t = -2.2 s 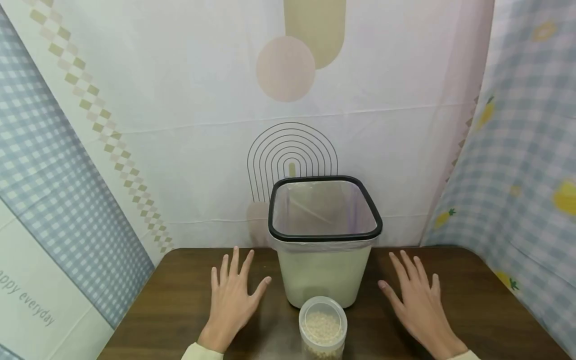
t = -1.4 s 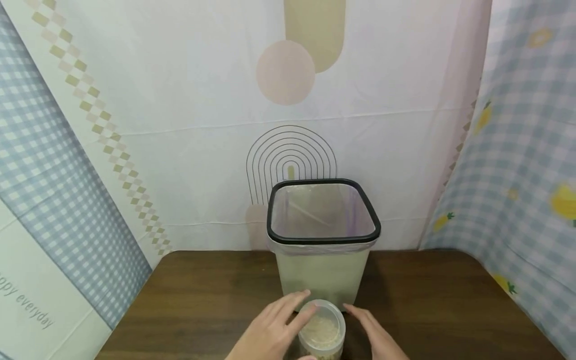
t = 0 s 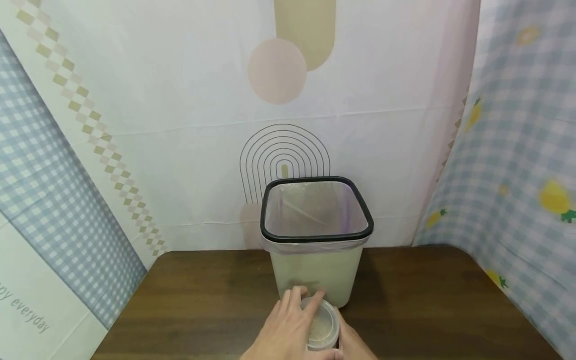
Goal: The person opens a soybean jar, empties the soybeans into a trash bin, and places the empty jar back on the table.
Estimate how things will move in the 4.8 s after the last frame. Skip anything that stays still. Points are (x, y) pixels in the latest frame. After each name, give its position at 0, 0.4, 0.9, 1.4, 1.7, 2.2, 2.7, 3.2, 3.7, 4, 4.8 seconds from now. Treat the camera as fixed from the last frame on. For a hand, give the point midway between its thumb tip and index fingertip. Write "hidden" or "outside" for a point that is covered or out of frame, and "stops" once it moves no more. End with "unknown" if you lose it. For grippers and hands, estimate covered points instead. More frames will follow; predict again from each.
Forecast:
clear round jar lid: (317, 323) (317, 325) (316, 324) (317, 324) (318, 326) (317, 318) (294, 301) (257, 327) (268, 346) stops
left hand: (336, 319) (335, 329) (335, 322) (336, 319) (333, 330) (330, 317) (303, 293) (264, 321) (267, 341) (271, 341) (269, 211)

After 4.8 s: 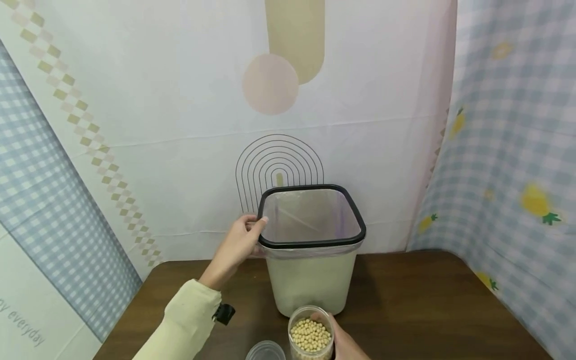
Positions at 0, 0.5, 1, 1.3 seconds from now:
right hand: (315, 334) (316, 332) (306, 327) (304, 329)

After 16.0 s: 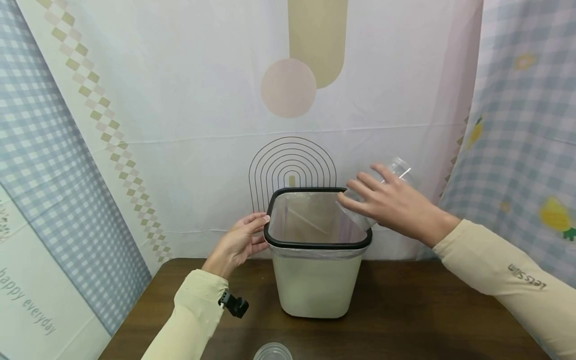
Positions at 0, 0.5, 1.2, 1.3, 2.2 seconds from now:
clear plastic jar: (374, 196) (378, 202) (381, 228) (383, 240) (342, 332)
right hand: (360, 201) (364, 209) (372, 223) (373, 233) (336, 327)

